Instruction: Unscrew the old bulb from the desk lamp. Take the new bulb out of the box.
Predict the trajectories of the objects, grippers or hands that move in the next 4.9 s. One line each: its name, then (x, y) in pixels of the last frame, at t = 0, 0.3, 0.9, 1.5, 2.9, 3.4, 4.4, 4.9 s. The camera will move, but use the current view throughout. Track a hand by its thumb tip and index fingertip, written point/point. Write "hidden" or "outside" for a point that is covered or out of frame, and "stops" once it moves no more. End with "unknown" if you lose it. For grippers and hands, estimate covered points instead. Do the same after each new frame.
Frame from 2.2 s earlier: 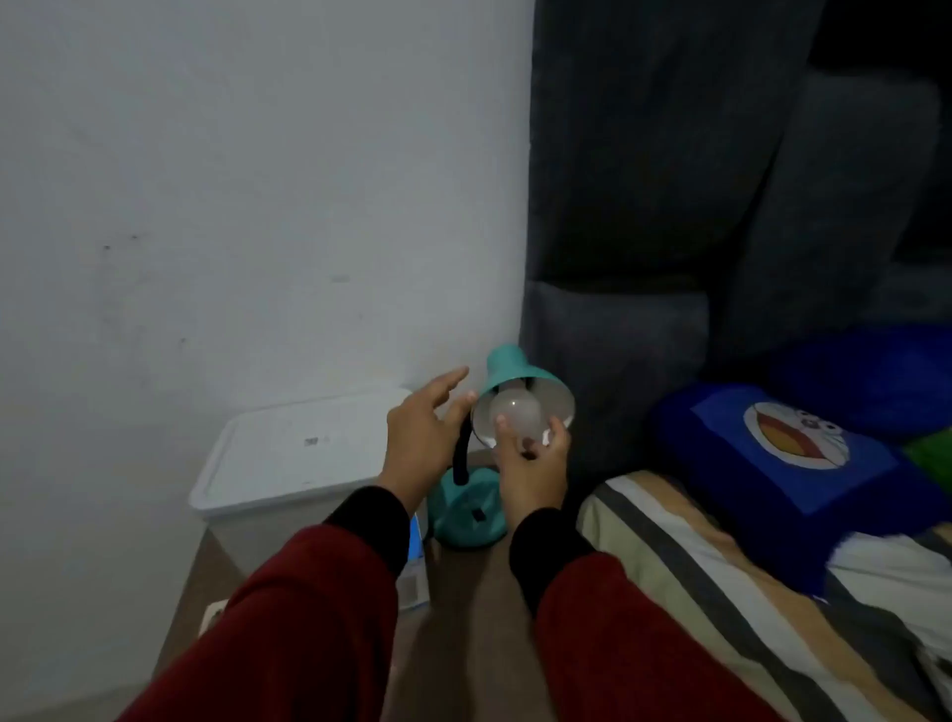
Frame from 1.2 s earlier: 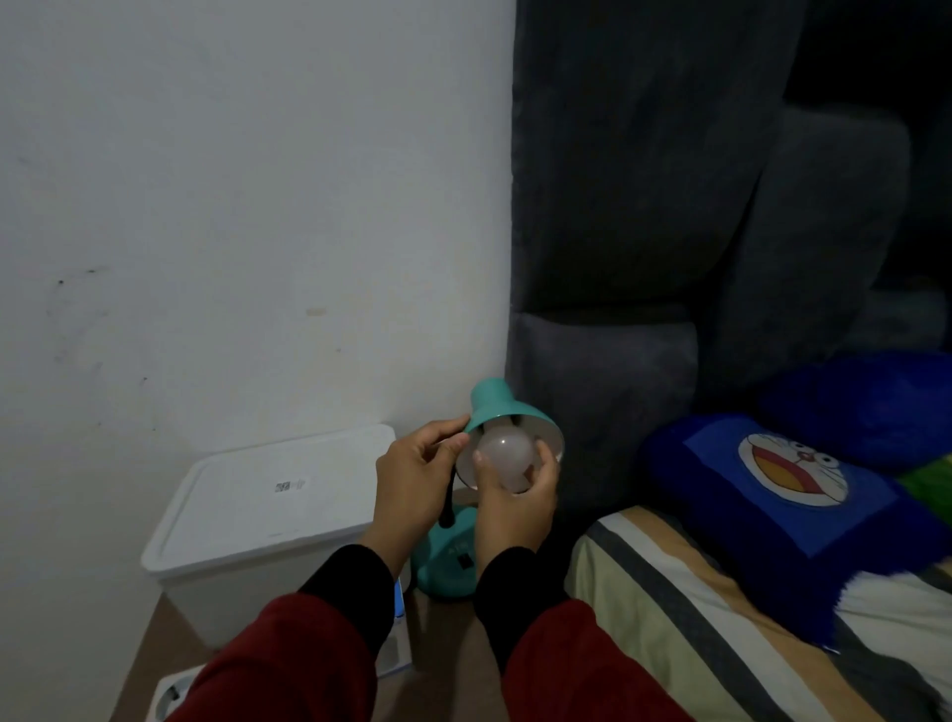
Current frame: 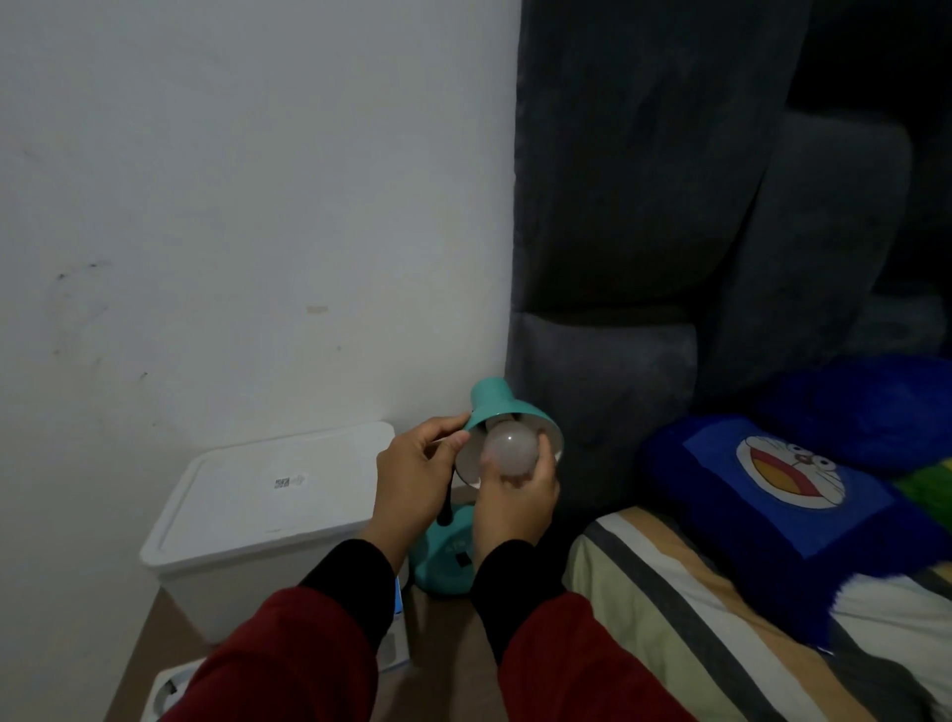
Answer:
white light bulb: (510, 447) (506, 449) (511, 446) (512, 450) (520, 455) (527, 460) (466, 660) (429, 681)
blue and white bulb carton: (396, 628) (396, 628) (396, 628) (396, 628) (396, 628) (396, 628) (371, 626) (369, 619)
left hand: (460, 429)/(465, 409) (460, 427)/(466, 408) (461, 427)/(467, 409) (462, 429)/(467, 411) (462, 428)/(471, 412) (465, 430)/(457, 399) (368, 637)/(362, 588) (353, 637)/(357, 611)
right hand: (488, 448)/(543, 432) (482, 454)/(534, 439) (481, 444)/(539, 430) (482, 438)/(549, 428) (490, 441)/(543, 432) (492, 462)/(541, 424) (473, 696)/(469, 622) (437, 721)/(428, 635)

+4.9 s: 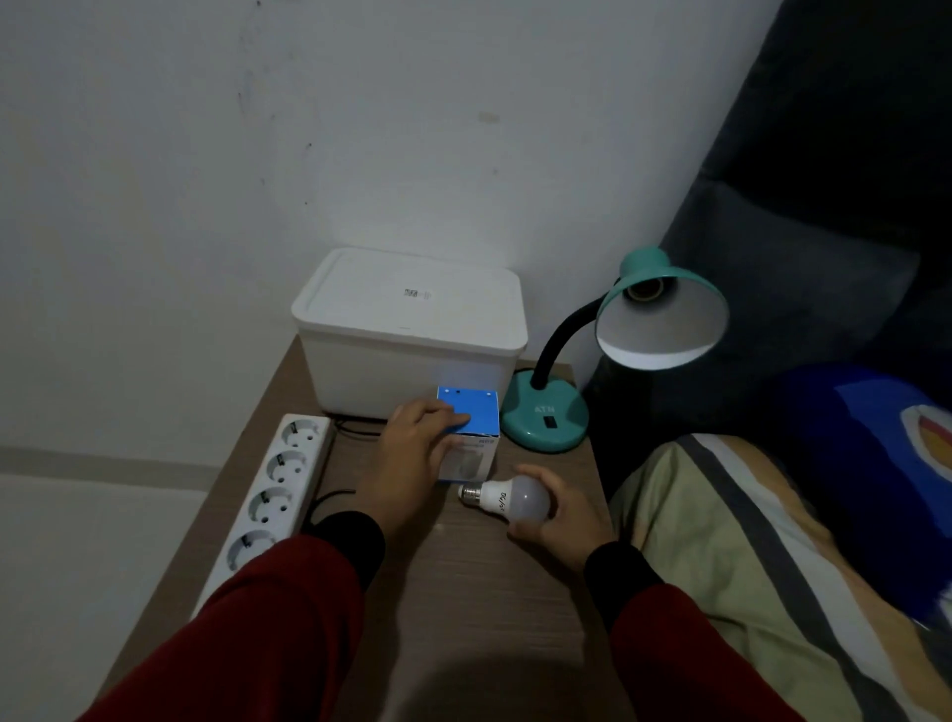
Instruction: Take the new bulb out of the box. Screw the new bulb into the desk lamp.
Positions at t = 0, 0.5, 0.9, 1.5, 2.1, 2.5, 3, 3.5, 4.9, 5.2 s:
white light bulb: hidden hidden hidden (465, 412) (464, 416) (471, 406) (517, 396) (538, 378) (663, 334) (648, 323)
blue and white bulb carton: (469, 433) (466, 432) (466, 429) (461, 429) (458, 429) (459, 432) (464, 432) (464, 437) (491, 438) (491, 438)
left hand: (450, 443)/(457, 425) (456, 431)/(443, 393) (451, 427)/(441, 387) (465, 429)/(458, 339) (468, 429)/(452, 341) (466, 431)/(452, 340) (463, 429)/(454, 333) (440, 417)/(450, 406) (627, 279)/(646, 253) (618, 279)/(636, 260)
right hand: (507, 532)/(511, 468) (479, 457)/(502, 406) (480, 449)/(510, 395) (472, 414)/(486, 384) (455, 422)/(472, 387) (464, 411)/(495, 375) (533, 381)/(533, 342) (552, 368)/(565, 347) (637, 327)/(690, 319) (625, 304)/(672, 311)

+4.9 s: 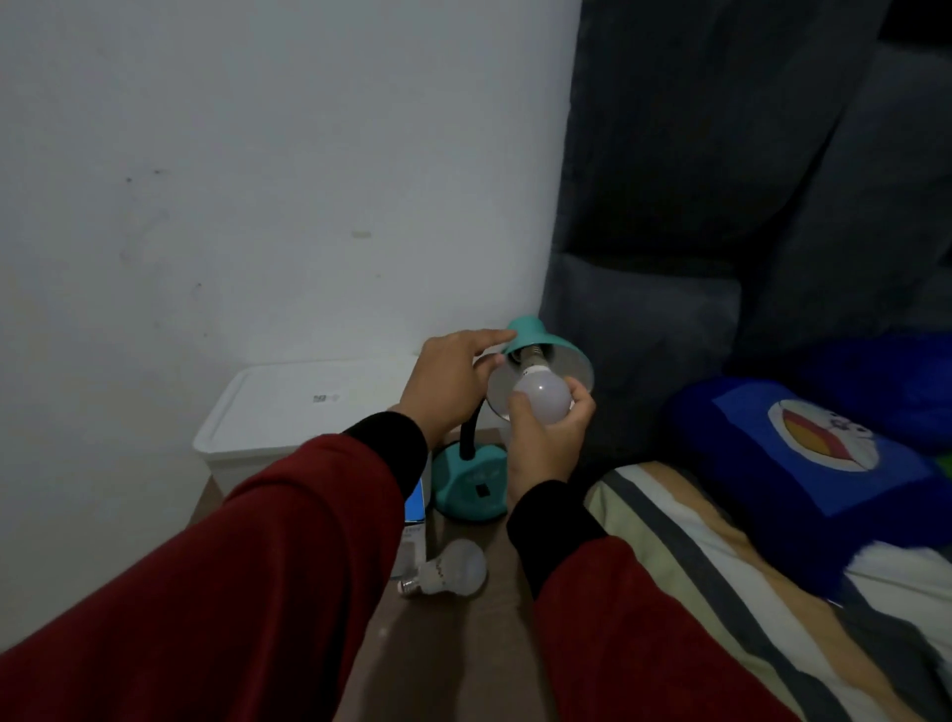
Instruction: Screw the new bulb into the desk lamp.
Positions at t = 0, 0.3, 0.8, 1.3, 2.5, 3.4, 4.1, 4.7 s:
white light bulb: (540, 393) (530, 384) (519, 384) (531, 385) (531, 383) stops
right hand: (516, 392)/(562, 374) (504, 372)/(551, 368) (509, 367)/(536, 375) (506, 377)/(553, 374) (510, 362)/(543, 390) (517, 362)/(548, 390) (518, 369)/(550, 381) (513, 363)/(552, 368)

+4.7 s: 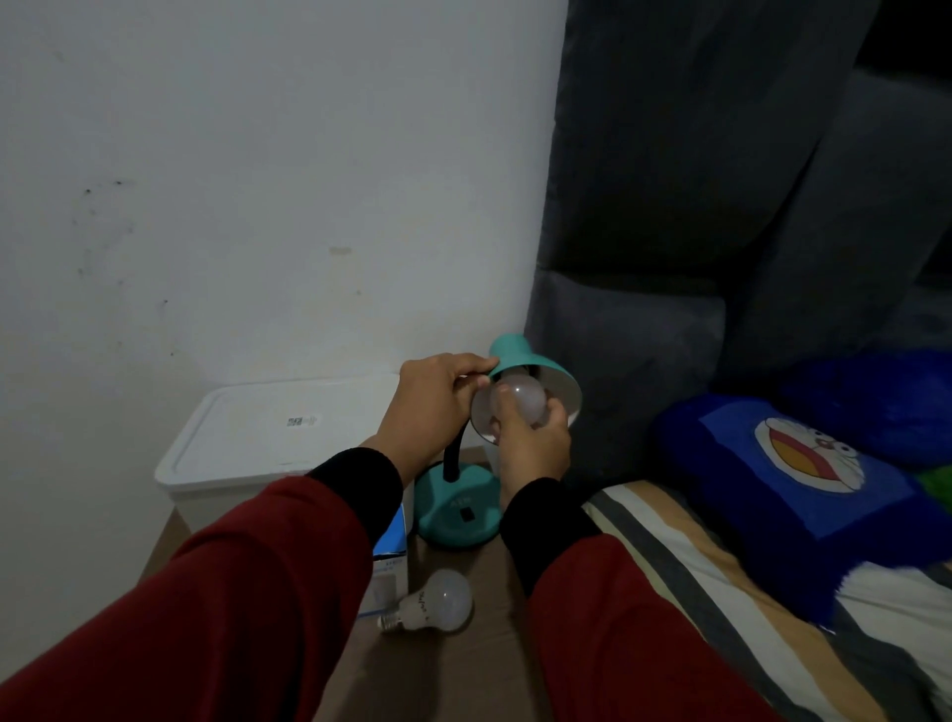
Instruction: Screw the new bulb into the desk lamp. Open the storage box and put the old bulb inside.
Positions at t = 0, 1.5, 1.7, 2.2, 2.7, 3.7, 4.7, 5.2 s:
white storage box lid: (293, 424) (293, 424) (293, 424) (293, 424) (282, 405) outside outside outside
left hand: (475, 375)/(489, 355) (328, 459)/(311, 428) (247, 461)/(240, 441) (236, 485)/(194, 433) (217, 438)/(181, 422) outside outside (215, 653)/(185, 640)
right hand: (499, 385)/(539, 389) (429, 511)/(460, 480) (384, 499)/(399, 451) (350, 478)/(376, 424) (342, 435)/(372, 400) outside outside (414, 664)/(422, 562)

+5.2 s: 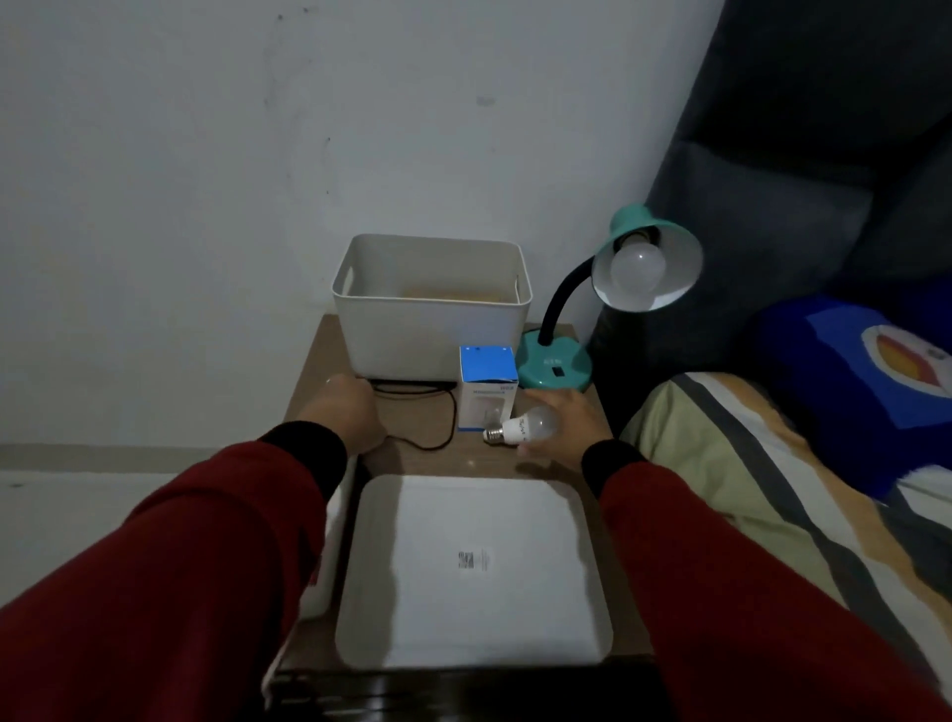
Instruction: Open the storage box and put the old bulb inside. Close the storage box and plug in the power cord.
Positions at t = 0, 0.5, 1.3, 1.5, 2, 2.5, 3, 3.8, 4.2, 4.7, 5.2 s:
white light bulb: (528, 427) (533, 414) (459, 274) (460, 293) (462, 279) (462, 279) (462, 279) (462, 279) (462, 279) hidden hidden
white storage box lid: (473, 566) (473, 566) (473, 566) (473, 566) (473, 566) (473, 566) (473, 566) (479, 529) (454, 373) (436, 267) (435, 262)
left hand: (381, 414)/(356, 404) (385, 397)/(367, 381) (406, 270)/(393, 268) (406, 284)/(394, 279) (404, 277)/(393, 269) (383, 293)/(369, 279) (428, 498)/(391, 454) (459, 577)/(389, 517) (421, 421)/(358, 376) (401, 283)/(358, 252) (401, 260)/(366, 262)
right hand: (518, 454)/(527, 390) (531, 438)/(530, 391) (453, 288)/(461, 257) (453, 303)/(460, 273) (472, 284)/(486, 271) (514, 295)/(537, 284) (568, 485)/(597, 421) (541, 571)/(582, 509) (524, 409)/(563, 359) (488, 282)/(523, 264) (483, 273)/(517, 274)

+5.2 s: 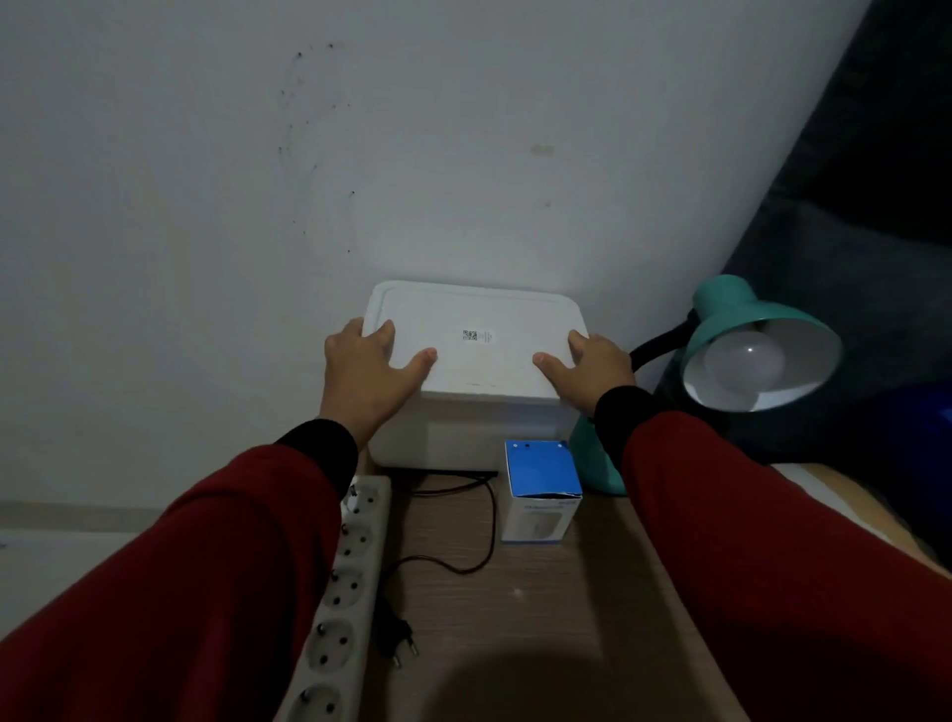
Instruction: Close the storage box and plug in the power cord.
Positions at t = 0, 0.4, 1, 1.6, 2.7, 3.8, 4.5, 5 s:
black power plug with cord: (393, 634) (393, 634) (393, 634) (393, 634) (393, 634) (399, 633) (320, 630) (334, 645)
left hand: (438, 346)/(392, 341) (424, 344)/(382, 336) (413, 340)/(370, 341) (404, 340)/(368, 352) (268, 538)/(227, 561) (301, 678)/(302, 619) (295, 682)/(295, 620) (294, 679)/(293, 618)
right hand: (535, 353)/(572, 349) (529, 349)/(568, 348) (524, 345)/(566, 345) (547, 352)/(565, 355) (405, 573)/(429, 514) (380, 624)/(411, 564) (309, 653)/(310, 616) (321, 653)/(327, 626)

